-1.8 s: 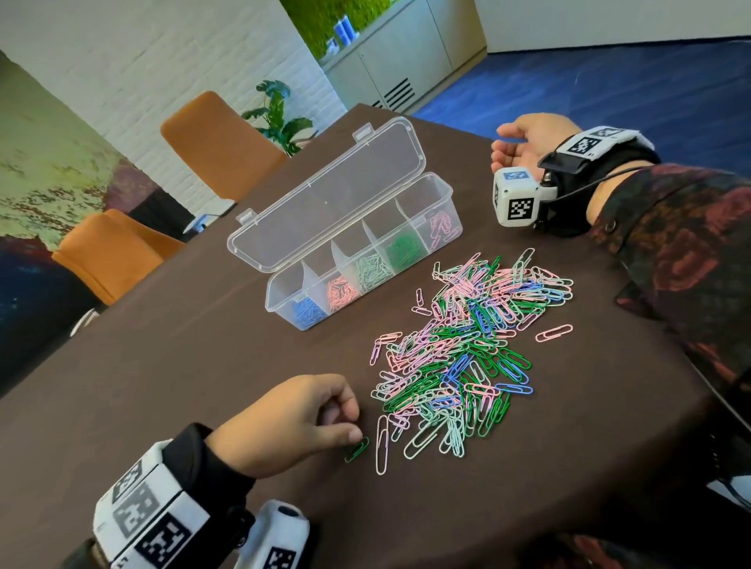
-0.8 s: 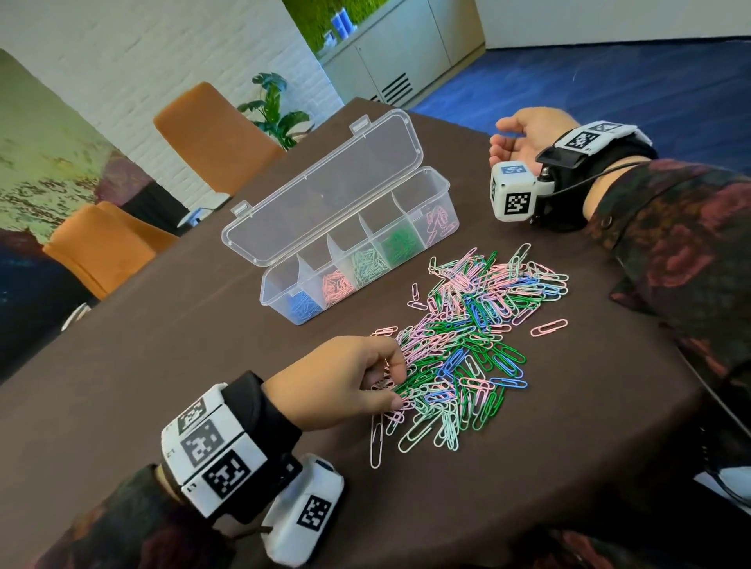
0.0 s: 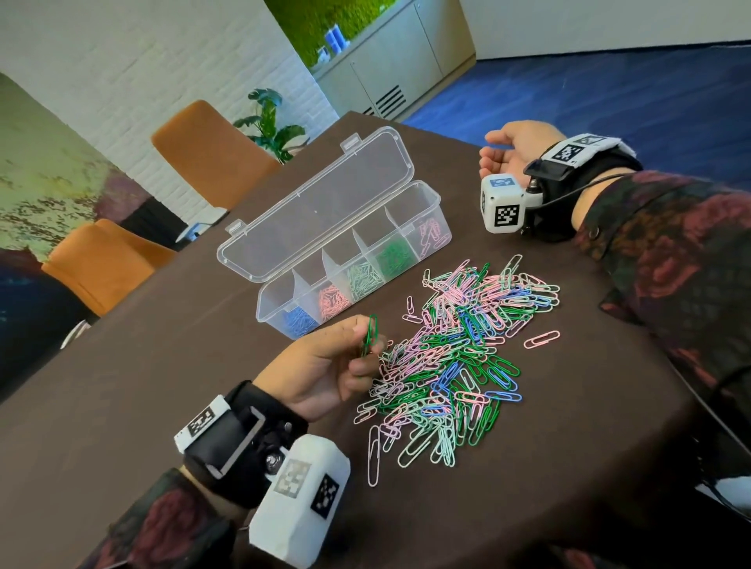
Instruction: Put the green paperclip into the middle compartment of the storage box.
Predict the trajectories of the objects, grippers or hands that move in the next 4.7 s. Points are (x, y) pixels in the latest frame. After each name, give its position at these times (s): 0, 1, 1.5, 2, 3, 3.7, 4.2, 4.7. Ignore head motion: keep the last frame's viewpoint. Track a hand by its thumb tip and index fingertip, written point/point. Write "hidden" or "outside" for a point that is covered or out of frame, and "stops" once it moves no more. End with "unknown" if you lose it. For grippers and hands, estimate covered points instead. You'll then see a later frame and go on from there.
small bunch of green paperclips: (370, 336) (347, 220) hidden hidden hidden hidden hidden hidden
green paperclip: hidden hidden hidden hidden (382, 315) (333, 341) hidden hidden
left hand: (377, 334)/(371, 335) (345, 196)/(356, 190) (352, 209)/(364, 203) (411, 400)/(414, 380) (388, 340)/(383, 333) (335, 323)/(352, 303) (414, 405)/(399, 396) (389, 322)/(377, 311)

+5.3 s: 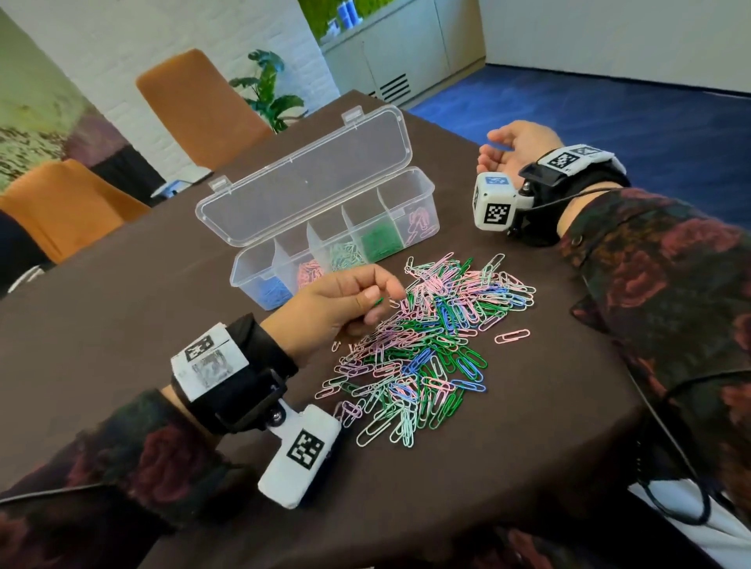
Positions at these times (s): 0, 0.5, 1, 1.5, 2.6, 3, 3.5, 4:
green paperclip: (379, 302) (356, 262) (336, 226) hidden hidden hidden hidden hidden
left hand: (392, 294)/(403, 296) (401, 352)/(390, 347) (364, 247)/(358, 242) (353, 169)/(353, 184) (357, 314)/(355, 314) (359, 338)/(362, 330) (387, 334)/(390, 325) (407, 325)/(394, 321)

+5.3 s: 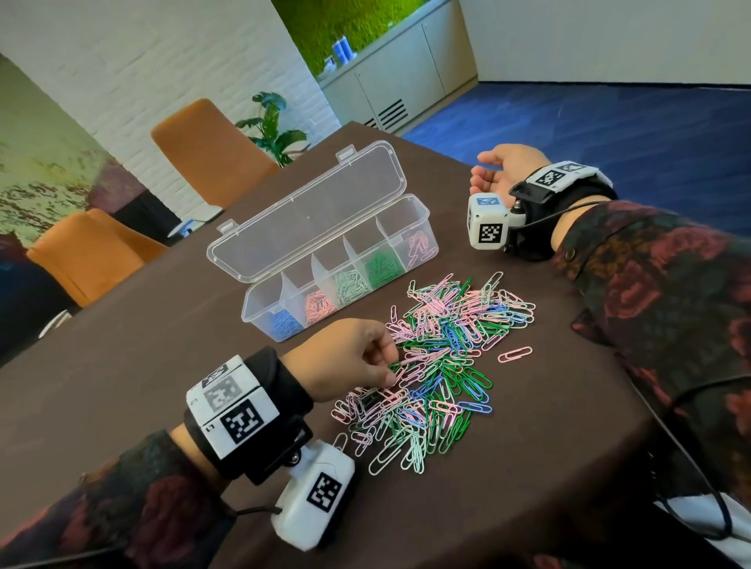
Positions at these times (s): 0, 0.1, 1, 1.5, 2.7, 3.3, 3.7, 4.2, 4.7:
green paperclip: hidden hidden hidden hidden hidden (371, 394) (352, 337) hidden hidden
left hand: (398, 378)/(396, 363) (392, 373)/(391, 360) (407, 365)/(400, 356) (401, 334)/(387, 337) (365, 365)/(355, 362) (369, 392)/(362, 392) (355, 346)/(357, 331) (403, 364)/(403, 352) (345, 336)/(355, 321)

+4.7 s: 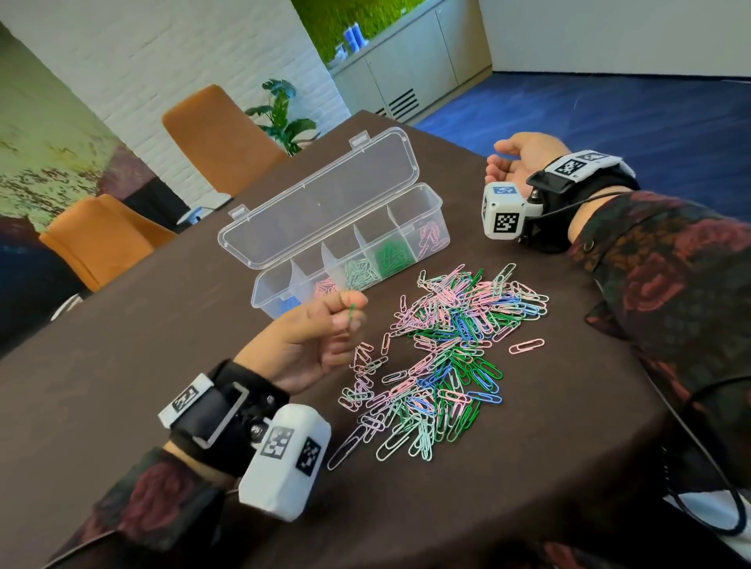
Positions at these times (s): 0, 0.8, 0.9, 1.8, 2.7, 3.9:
left hand: (356, 322)/(366, 308) (391, 366)/(377, 363) (385, 352)/(370, 352) (361, 311)/(362, 298) (400, 405)/(414, 402) (402, 374)/(386, 369)

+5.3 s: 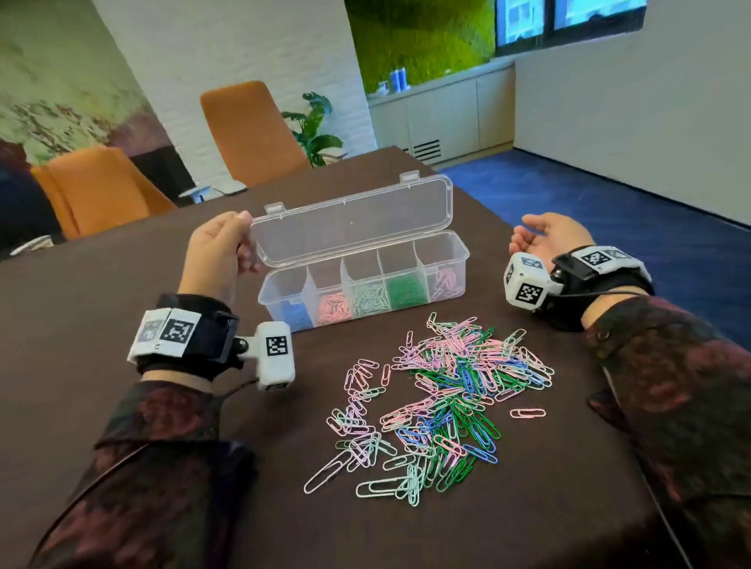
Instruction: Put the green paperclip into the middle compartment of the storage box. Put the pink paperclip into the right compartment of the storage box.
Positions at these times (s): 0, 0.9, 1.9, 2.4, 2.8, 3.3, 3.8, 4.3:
pink paperclip: hidden hidden hidden (403, 347) (402, 356) (405, 326) (418, 306) (422, 303)
left hand: (243, 219)/(242, 238) (263, 265)/(297, 274) (248, 279)/(259, 284) stops
right hand: (525, 224)/(520, 227) (451, 237)/(437, 238) (423, 298)/(396, 295) (410, 363)/(405, 347) (411, 364)/(415, 355) (392, 328)/(410, 316) (405, 300)/(398, 298) (410, 288)/(394, 295)

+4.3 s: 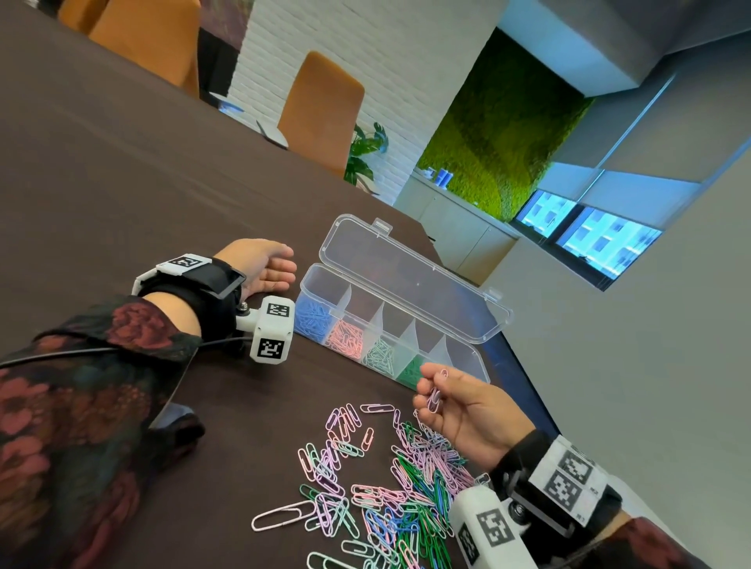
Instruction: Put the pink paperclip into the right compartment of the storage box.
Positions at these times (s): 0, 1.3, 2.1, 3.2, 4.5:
pink paperclip: (435, 397) (499, 345) hidden hidden hidden
pink paperclip: (377, 408) (377, 408) (368, 406) (390, 352) hidden
right hand: (431, 376)/(417, 372) (522, 328)/(520, 337) (367, 410)/(368, 400) (391, 371)/(381, 342) (389, 380)/(399, 385)

